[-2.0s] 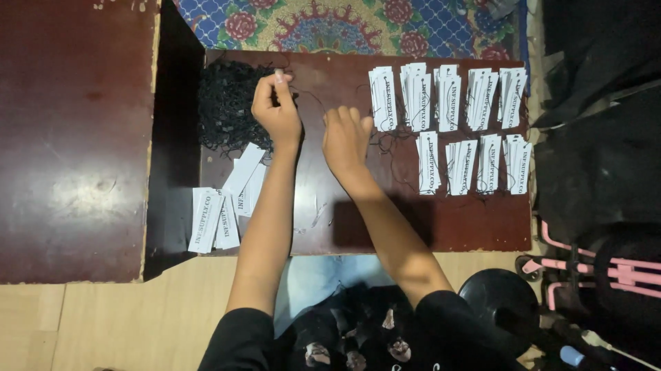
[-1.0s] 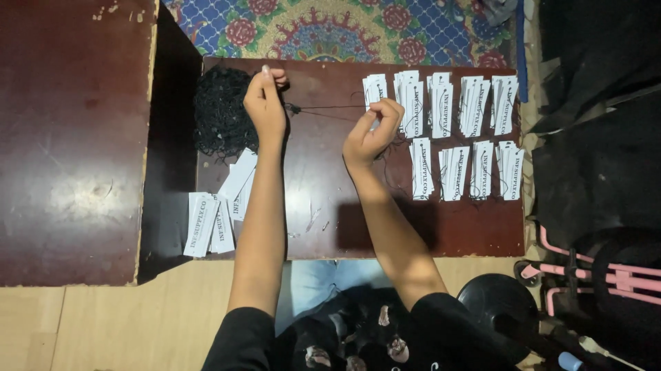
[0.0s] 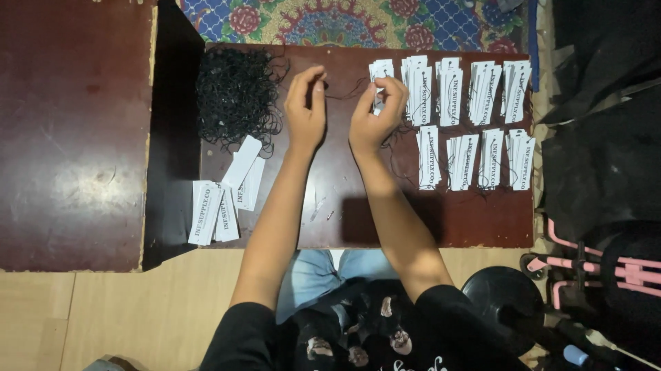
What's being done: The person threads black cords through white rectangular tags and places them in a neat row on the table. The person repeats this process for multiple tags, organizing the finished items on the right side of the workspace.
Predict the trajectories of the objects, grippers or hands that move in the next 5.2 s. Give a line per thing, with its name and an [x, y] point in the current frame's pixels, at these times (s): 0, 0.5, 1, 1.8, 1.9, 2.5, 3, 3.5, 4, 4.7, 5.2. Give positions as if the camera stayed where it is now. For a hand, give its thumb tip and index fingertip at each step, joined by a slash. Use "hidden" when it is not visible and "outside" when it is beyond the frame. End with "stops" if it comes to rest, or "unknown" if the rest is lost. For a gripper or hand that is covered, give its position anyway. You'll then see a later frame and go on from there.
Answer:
white printed tag: [243, 162] [243, 162] [237, 167] [279, 100] [316, 89] [238, 143] [232, 141] [315, 139] [372, 74] [342, 107] [356, 101]
thin black cord: [349, 91] [341, 91] [338, 92] [337, 93] [337, 93] [334, 96] [332, 96] [308, 87] [314, 110] hidden hidden
left hand: [317, 84]/[323, 70] [337, 91]/[342, 80] [328, 84]/[335, 79] [331, 85]/[330, 77] [324, 84]/[323, 77] [330, 84]/[332, 79] [328, 81]/[329, 77] [278, 68]/[279, 59] [304, 71]/[307, 66] [309, 75]/[314, 68] [339, 90]/[343, 86]
right hand: [376, 87]/[373, 82] [343, 90]/[344, 90] [258, 144]/[252, 149] [287, 107]/[278, 97] [318, 92]/[317, 75] [243, 144]/[240, 134] [245, 143]/[245, 144] [321, 135]/[324, 143] [374, 76]/[372, 75] [348, 107]/[345, 90] [345, 101]/[354, 83]

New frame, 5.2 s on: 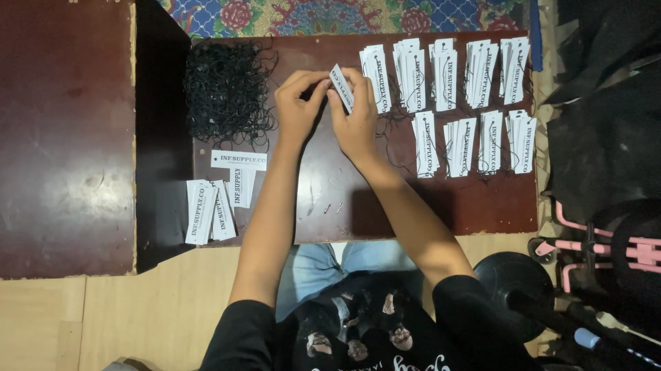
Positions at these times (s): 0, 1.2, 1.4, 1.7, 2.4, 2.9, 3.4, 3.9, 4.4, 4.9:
white printed tag: [343, 90] [342, 87] [340, 86] [337, 70] [347, 90] [332, 90] [333, 94] [341, 100] [315, 84] [315, 82]
thin black cord: hidden hidden hidden hidden hidden hidden hidden [336, 86] [312, 84] [316, 87]
left hand: [327, 80]/[330, 75] [321, 78]/[326, 75] [315, 74]/[320, 71] [312, 73]/[316, 69] [317, 74]/[320, 70] [319, 76]/[323, 71] [326, 80]/[330, 76] [327, 91]/[341, 84] [294, 65]/[299, 68] [289, 63]/[294, 61]
right hand: [333, 90]/[342, 71] [329, 94]/[344, 85] [327, 94]/[335, 86] [354, 98]/[338, 66] [344, 85]/[346, 91] [333, 97]/[323, 72] [333, 94]/[327, 75] [342, 88]/[338, 88] [342, 107]/[338, 120] [326, 105]/[327, 93]

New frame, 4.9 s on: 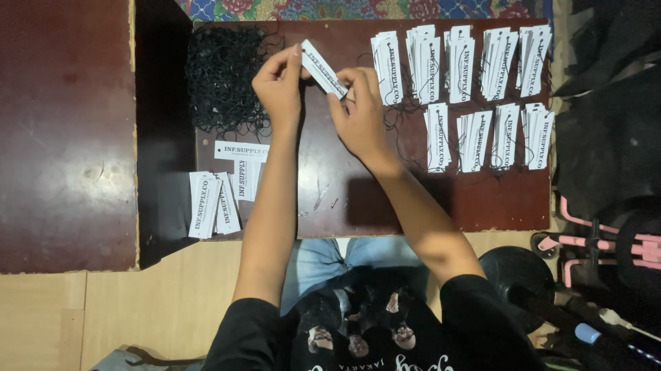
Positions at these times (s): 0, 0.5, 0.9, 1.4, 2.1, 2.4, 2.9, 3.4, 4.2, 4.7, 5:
white printed tag: [323, 70] [326, 71] [414, 92] [438, 133] stops
thin black cord: [323, 75] [325, 76] [380, 105] [441, 137] [439, 139] [436, 145] stops
thin black cord: hidden hidden hidden hidden hidden hidden [282, 76] [283, 74] [307, 64] [306, 86] [306, 90]
left hand: [297, 50]/[301, 48] [300, 49]/[310, 54] [285, 42]/[308, 49] [285, 43]/[309, 50] [279, 43]/[302, 50] [245, 55]/[275, 63] [220, 59]/[265, 63] [226, 59]/[270, 65] [289, 51]/[302, 84] [277, 50]/[287, 49] [247, 49]/[257, 44]
right hand: [334, 95]/[336, 82] [332, 91]/[334, 75] [405, 113]/[419, 101] [435, 149]/[447, 141] [430, 148]/[444, 141] [341, 117]/[340, 104] [296, 94]/[289, 89] [294, 84]/[293, 76] [315, 66]/[312, 63] [331, 84]/[326, 88] [344, 92]/[342, 99]

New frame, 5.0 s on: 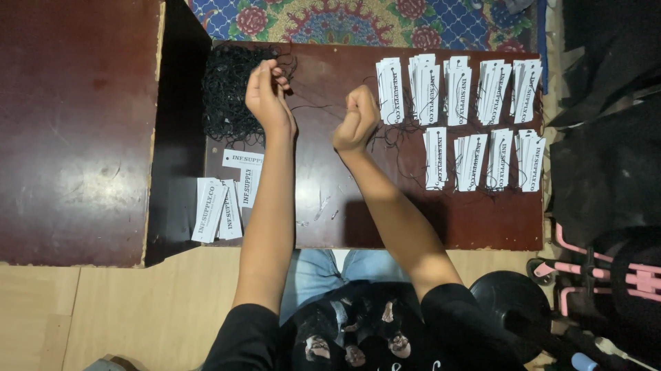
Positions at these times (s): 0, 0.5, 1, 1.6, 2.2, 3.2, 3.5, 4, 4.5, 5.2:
white printed tag: [250, 161] [250, 161] [249, 162] [237, 121] [346, 86] [346, 89] [347, 90] [347, 92] [335, 95] [324, 85]
thin black cord: [318, 106] [320, 87] [331, 103] [332, 103] [333, 79] [338, 81] [340, 81] [342, 81] [338, 80] [325, 93]
left hand: [265, 67]/[274, 63] [307, 76]/[313, 74] [322, 74]/[328, 78] [327, 74]/[328, 71] [331, 79]/[339, 72] [334, 82]/[343, 75] [336, 84]/[347, 75] [337, 80]/[342, 81] [323, 74]/[326, 79] [300, 68]/[305, 70]
right hand: [354, 111]/[351, 116] [330, 95]/[326, 91] [259, 155]/[248, 155] [248, 122]/[240, 114] [349, 83]/[348, 63] [348, 83]/[343, 68] [346, 83]/[343, 76] [351, 85]/[348, 86] [353, 93]/[348, 95] [342, 122]/[340, 126]

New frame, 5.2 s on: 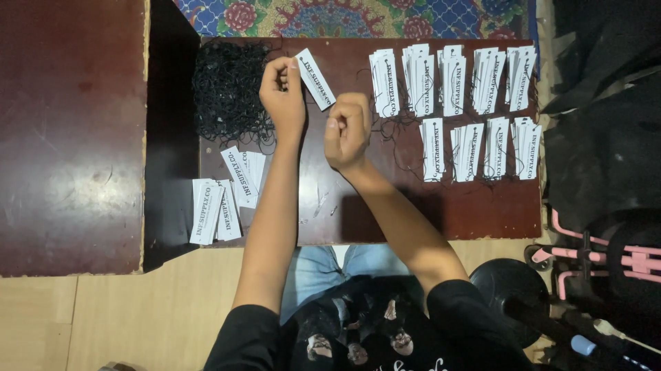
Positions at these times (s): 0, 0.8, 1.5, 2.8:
white printed tag: [316, 79] [318, 80] [465, 150] [470, 152]
thin black cord: [317, 88] [316, 81] [466, 154] [469, 158]
left hand: [291, 63]/[296, 65] [299, 66]/[304, 69] [319, 69]/[323, 81] [253, 75]/[285, 67]
right hand: [336, 117]/[334, 121] [317, 93]/[321, 81] [450, 165]/[460, 155] [312, 101]/[313, 100]

